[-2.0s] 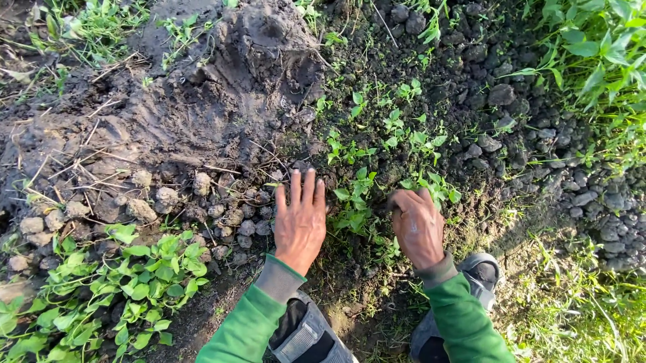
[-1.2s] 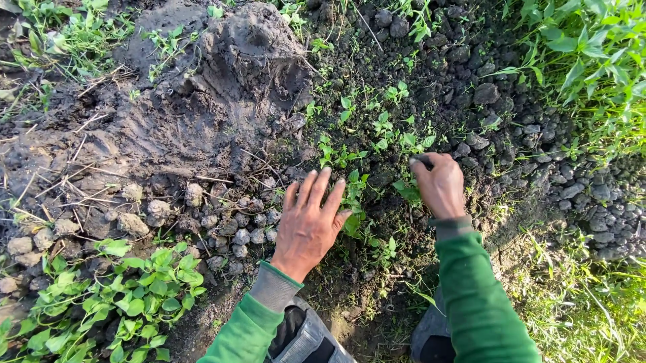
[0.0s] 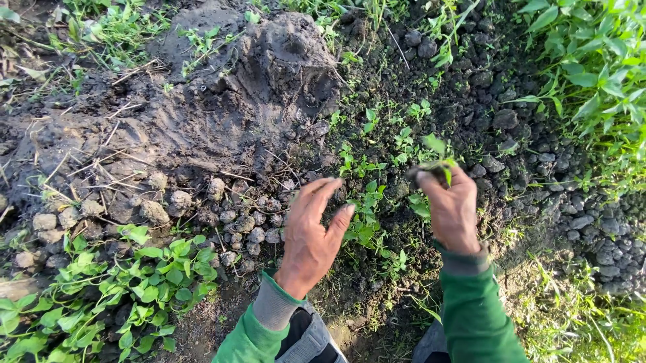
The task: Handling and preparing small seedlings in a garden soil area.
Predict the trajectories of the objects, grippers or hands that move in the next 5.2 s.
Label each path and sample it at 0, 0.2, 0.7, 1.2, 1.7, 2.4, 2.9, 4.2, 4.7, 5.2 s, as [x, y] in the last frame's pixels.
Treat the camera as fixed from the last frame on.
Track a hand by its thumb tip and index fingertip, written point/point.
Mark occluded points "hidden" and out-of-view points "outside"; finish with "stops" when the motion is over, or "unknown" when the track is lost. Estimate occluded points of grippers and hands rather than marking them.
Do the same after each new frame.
small green seedling: [437, 156] [340, 179] [201, 205] [162, 216] [155, 221] [163, 224] [184, 233] [196, 240] [190, 235] [200, 225]
clump of dark mud: hidden hidden hidden hidden [227, 93] [252, 186] [238, 226] [236, 248] [229, 233] [221, 247]
left hand: [351, 209]/[338, 181] [343, 207]/[338, 195] [216, 217]/[215, 212] [177, 226]/[181, 221] [173, 229]/[176, 223] [183, 237]/[182, 228] [209, 235]/[210, 220] [226, 276]/[223, 219] [219, 258]/[206, 217] [221, 265]/[208, 228]
right hand: [426, 172]/[422, 169] [356, 201]/[355, 186] [301, 175]/[302, 167] [227, 121]/[204, 89] [223, 123]/[220, 111] [263, 181]/[254, 172] [257, 233]/[231, 207] [248, 226]/[251, 224] [250, 226]/[240, 227] [243, 231]/[226, 221]

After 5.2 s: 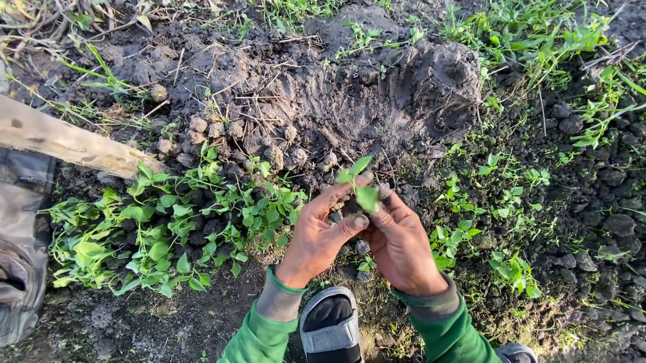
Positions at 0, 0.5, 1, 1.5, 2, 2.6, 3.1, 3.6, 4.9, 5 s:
small green seedling: [358, 182] [361, 184] [337, 203] [305, 256] [199, 320] [120, 311] [126, 299] [119, 296] hidden hidden
clump of dark mud: [359, 208] [364, 207] [356, 215] [322, 241] [205, 303] [168, 302] [141, 301] hidden hidden hidden
left hand: [366, 221]/[364, 187] [362, 223]/[353, 176] [355, 217]/[346, 189] [324, 263]/[317, 234] [220, 297]/[215, 294] [125, 299]/[120, 294] [121, 301]/[125, 293] [146, 310]/[105, 324] [439, 239]/[454, 230] [454, 248]/[474, 240]
right hand: [377, 203]/[364, 188] [381, 199]/[364, 198] [372, 207]/[356, 203] [336, 231]/[326, 228] [301, 255]/[284, 244] [249, 283]/[237, 272] [260, 280]/[250, 270] [300, 249]/[290, 240] [518, 255]/[508, 249] [493, 256]/[488, 251]

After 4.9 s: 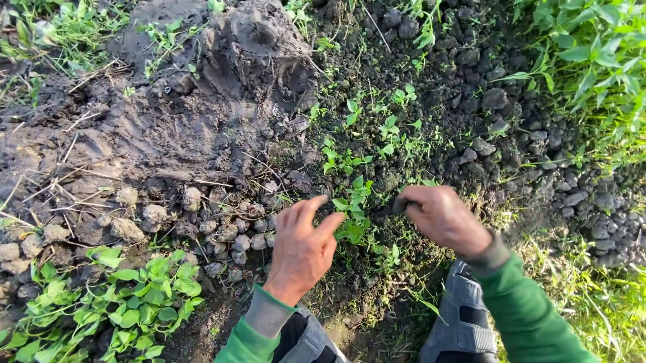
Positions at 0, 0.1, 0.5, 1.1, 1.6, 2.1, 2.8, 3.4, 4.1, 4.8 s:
small green seedling: [355, 194] [355, 194] [355, 194] [355, 194] [355, 194] [351, 190] [227, 220] [214, 235] [62, 252] [86, 248]
left hand: [328, 233]/[336, 217] [345, 234]/[358, 215] [350, 226]/[340, 204] [325, 217]/[313, 199] [320, 221]/[310, 201] [316, 222]/[306, 206] [242, 222]/[254, 214] [233, 235]/[245, 231] [88, 250]/[97, 241] [110, 246]/[118, 236]
right hand: [406, 205]/[395, 203] [390, 214]/[385, 211] [379, 210]/[382, 204] [371, 206]/[382, 200] [352, 214]/[362, 204] [357, 207]/[365, 200] [328, 218]/[321, 214] [348, 209]/[347, 196] [197, 95]/[182, 69] [201, 118]/[203, 104]

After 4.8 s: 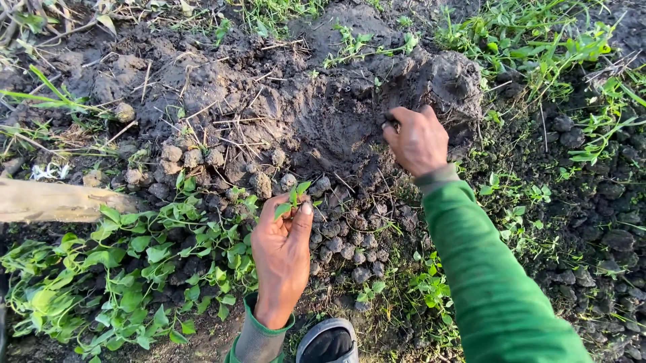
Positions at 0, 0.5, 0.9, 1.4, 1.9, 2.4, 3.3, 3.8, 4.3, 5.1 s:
small green seedling: [293, 199] [320, 209] [330, 221] [342, 243] [354, 245] [328, 248] [385, 260] [355, 245] [357, 235] [267, 312]
clump of dark mud: [392, 123] [391, 191] [387, 217] [381, 246] [389, 250] [384, 255] [375, 278] [360, 263] [357, 273] [274, 345]
left hand: [307, 206]/[307, 198] [337, 219]/[336, 203] [347, 233]/[350, 221] [357, 246]/[352, 232] [373, 269]/[364, 241] [366, 261]/[367, 241] [376, 306]/[369, 244] [356, 266]/[346, 234] [361, 301]/[349, 255] [288, 351]/[264, 334]
right hand: [387, 127]/[392, 115] [405, 187]/[404, 180] [396, 222]/[389, 209] [395, 276]/[384, 235] [397, 256]/[385, 237] [382, 294]/[389, 240] [394, 262]/[380, 258] [382, 269]/[376, 241] [376, 268]/[354, 259] [303, 326]/[297, 281]

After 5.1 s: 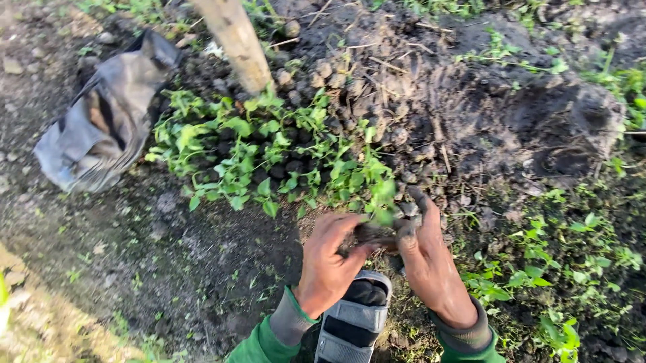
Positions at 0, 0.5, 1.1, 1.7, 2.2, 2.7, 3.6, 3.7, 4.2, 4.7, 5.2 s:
small green seedling: [378, 205] [200, 208] [204, 191] [204, 185] [208, 189] [212, 187] hidden hidden hidden hidden hidden
clump of dark mud: [367, 234] [214, 223] [215, 210] [216, 203] [215, 205] [219, 205] hidden hidden hidden hidden hidden
left hand: [372, 247]/[368, 219] [226, 213]/[219, 216] [232, 207]/[206, 198] [224, 203]/[206, 197] [226, 198]/[218, 191] [230, 197]/[221, 186] [323, 211]/[311, 203] [405, 229]/[398, 214] [532, 279]/[571, 253] [560, 337]/[566, 332] [573, 362]/[564, 344]
right hand: [403, 229]/[406, 199] [342, 221]/[343, 196] [359, 219]/[359, 195] [550, 242]/[540, 222] [483, 231]/[477, 213] [481, 236]/[478, 217] outside [627, 291]/outside outside outside outside

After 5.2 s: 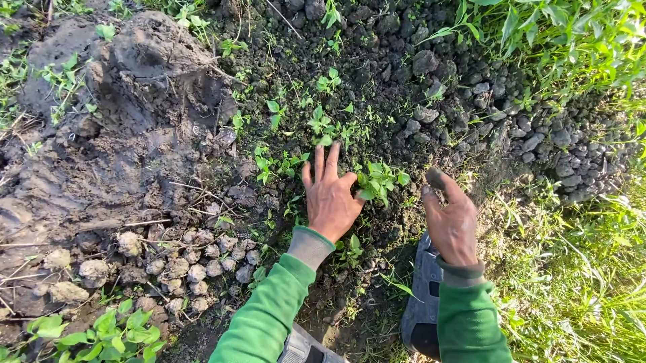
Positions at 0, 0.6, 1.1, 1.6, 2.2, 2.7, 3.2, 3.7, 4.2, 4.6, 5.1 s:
small green seedling: [368, 185] [363, 185] [368, 188] [367, 185] [273, 178] [204, 221] [159, 247] [157, 256] [150, 263] [145, 257] [153, 256]
tiny pale green sprig: hidden hidden hidden hidden hidden [179, 242] [180, 186] [172, 191] stops
left hand: [370, 193]/[354, 190] [347, 191]/[350, 181] [358, 198]/[350, 195] [352, 191]/[347, 193] [257, 207]/[257, 199] [165, 271]/[174, 267] [123, 299]/[128, 288] [112, 302]/[120, 289] [93, 313]/[107, 300] [76, 315]/[88, 298] [84, 311]/[97, 299]
right hand: [427, 190]/[432, 170] [407, 195]/[407, 179] [402, 199]/[401, 182] [400, 199]/[400, 181] [327, 193]/[325, 172] [196, 251]/[198, 240] [198, 181]/[195, 167] [143, 162]/[112, 142] [148, 146]/[135, 130] [99, 123]/[100, 119] [97, 123]/[90, 113]

